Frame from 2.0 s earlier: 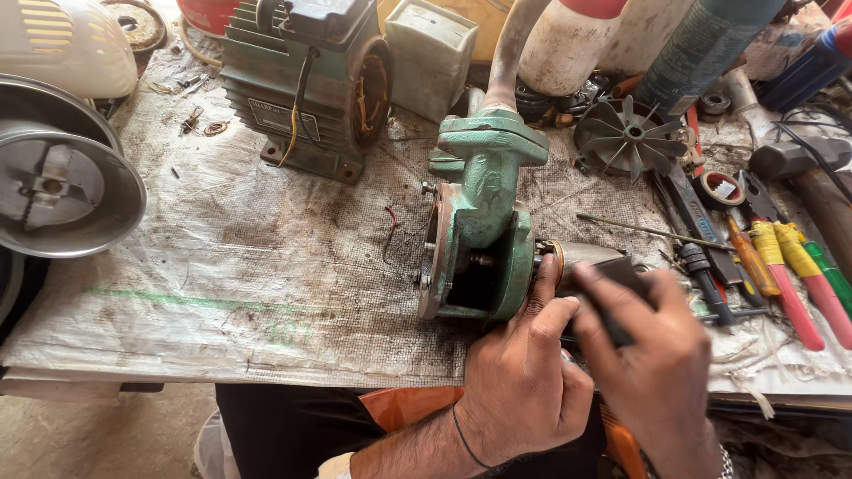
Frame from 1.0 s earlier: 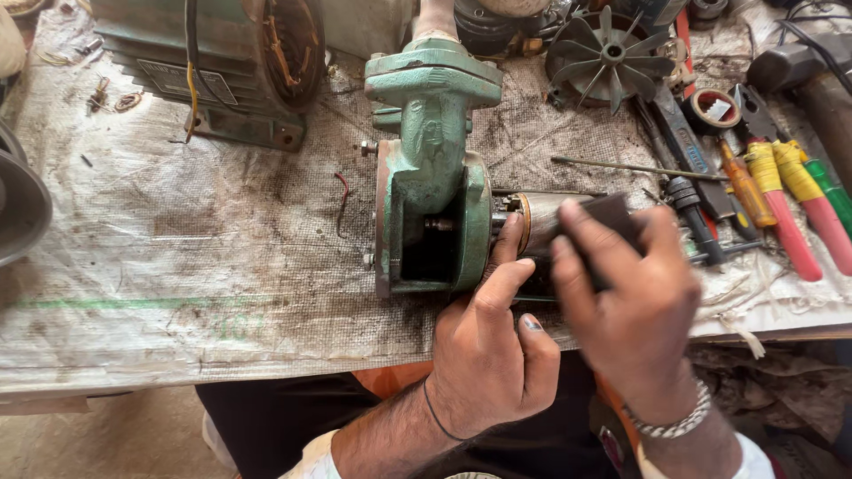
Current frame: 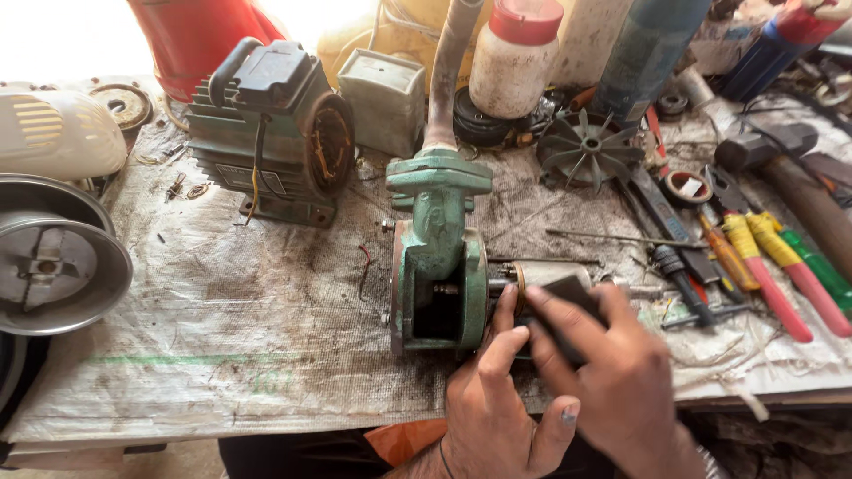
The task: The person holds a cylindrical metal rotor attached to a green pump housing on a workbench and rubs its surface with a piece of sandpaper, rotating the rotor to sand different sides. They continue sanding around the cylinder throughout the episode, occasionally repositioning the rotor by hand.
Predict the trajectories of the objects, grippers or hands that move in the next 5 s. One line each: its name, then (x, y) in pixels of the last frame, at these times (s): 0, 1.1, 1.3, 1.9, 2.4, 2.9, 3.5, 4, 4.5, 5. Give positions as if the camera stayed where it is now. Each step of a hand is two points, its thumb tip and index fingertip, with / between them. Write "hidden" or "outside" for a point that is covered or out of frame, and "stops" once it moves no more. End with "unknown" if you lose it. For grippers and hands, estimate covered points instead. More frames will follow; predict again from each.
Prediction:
dark grey sandpaper piece: (566, 311) (565, 308) (566, 309) (572, 304) (573, 304) (581, 302) (567, 317) (562, 320) (584, 307) (594, 297)
left hand: (567, 398)/(513, 336) (573, 396)/(515, 323) (572, 398)/(512, 328) (575, 394)/(515, 328) (576, 398)/(513, 326) (574, 397)/(516, 333) (580, 401)/(516, 330) (578, 402)/(513, 328) (587, 405)/(516, 334) (591, 415)/(517, 337)
right hand: (537, 330)/(539, 286) (534, 334)/(536, 286) (536, 332)/(540, 284) (539, 328)/(538, 283) (542, 324)/(544, 285) (545, 318)/(551, 280) (533, 343)/(531, 297) (531, 343)/(531, 296) (548, 314)/(556, 275) (549, 316)/(555, 279)

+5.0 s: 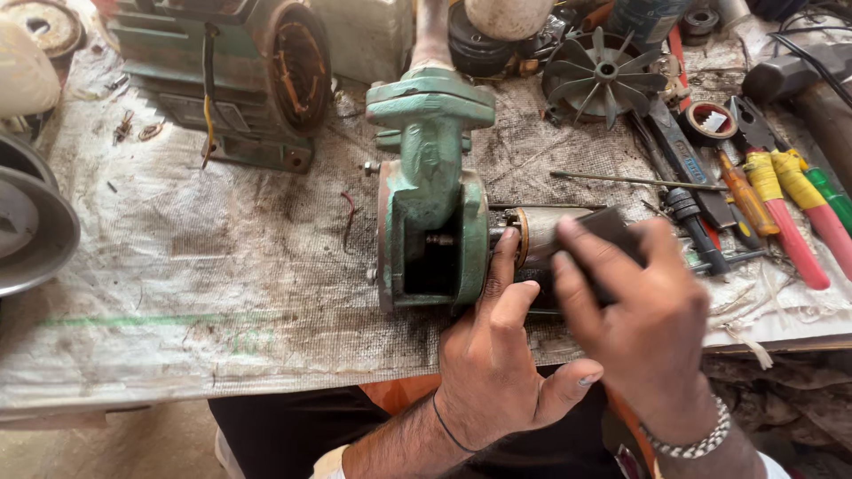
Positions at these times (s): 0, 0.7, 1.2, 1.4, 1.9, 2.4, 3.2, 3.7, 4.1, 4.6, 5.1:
dark grey sandpaper piece: (606, 242) (634, 252) (841, 180) (818, 179) outside (626, 245) (758, 192) stops
folded reddish-brown sandpaper: outside outside outside outside outside outside outside (802, 130) (708, 161) (651, 171) (639, 190)
left hand: (596, 366)/(518, 287) (601, 375)/(522, 286) (602, 350)/(530, 280) (602, 339)/(534, 280) (601, 337)/(537, 280) (602, 335)/(534, 278) (600, 335)/(537, 278) (603, 342)/(540, 277) (602, 341)/(541, 277) (603, 337)/(540, 274) (605, 338)/(537, 280)
right hand: (553, 263)/(563, 223) (581, 258)/(652, 212) (790, 196)/outside (779, 208)/outside outside (598, 275)/(676, 235) outside outside (713, 182)/(742, 147) (655, 182)/(709, 122) (627, 199)/(665, 169)

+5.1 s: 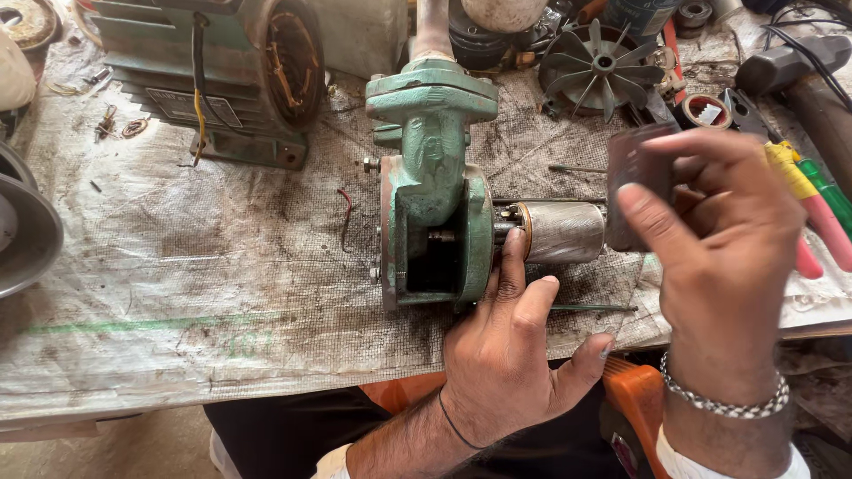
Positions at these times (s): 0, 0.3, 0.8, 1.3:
cylindrical metal rotor: (563, 232) (525, 229) (519, 224) (513, 229)
folded reddish-brown sandpaper: (639, 186) (565, 220) (554, 223) (551, 221)
left hand: (606, 332)/(539, 277) (556, 328)/(529, 276) (543, 337)/(519, 269) (539, 343)/(503, 281)
right hand: (627, 195)/(664, 165) (551, 233)/(551, 194) (533, 224)/(532, 174) (527, 216)/(526, 180)

